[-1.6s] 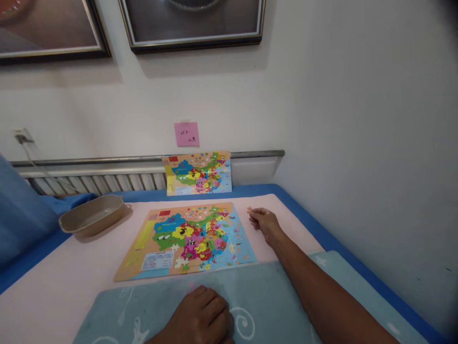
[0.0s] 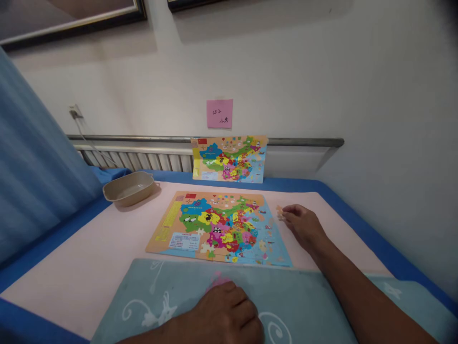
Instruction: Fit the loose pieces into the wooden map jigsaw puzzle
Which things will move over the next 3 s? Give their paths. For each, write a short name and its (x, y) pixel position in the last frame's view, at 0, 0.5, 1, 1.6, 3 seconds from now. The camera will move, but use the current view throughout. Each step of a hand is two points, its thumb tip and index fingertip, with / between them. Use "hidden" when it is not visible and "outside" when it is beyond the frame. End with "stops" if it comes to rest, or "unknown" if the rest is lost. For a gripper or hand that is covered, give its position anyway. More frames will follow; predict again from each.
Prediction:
left hand: (266, 341)/(249, 329) (216, 289)/(217, 266) (219, 290)/(221, 270) (211, 266)/(213, 259) (200, 239)/(196, 244)

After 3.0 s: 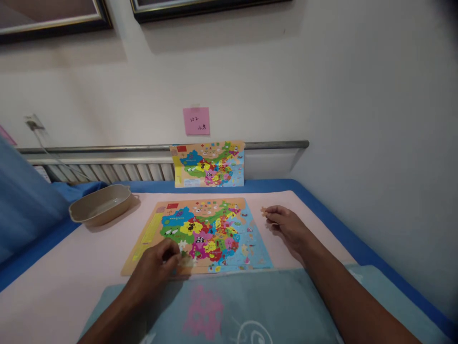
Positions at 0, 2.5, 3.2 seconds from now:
right hand: (264, 215)/(267, 214) (262, 230)/(260, 234) (257, 231)/(255, 234)

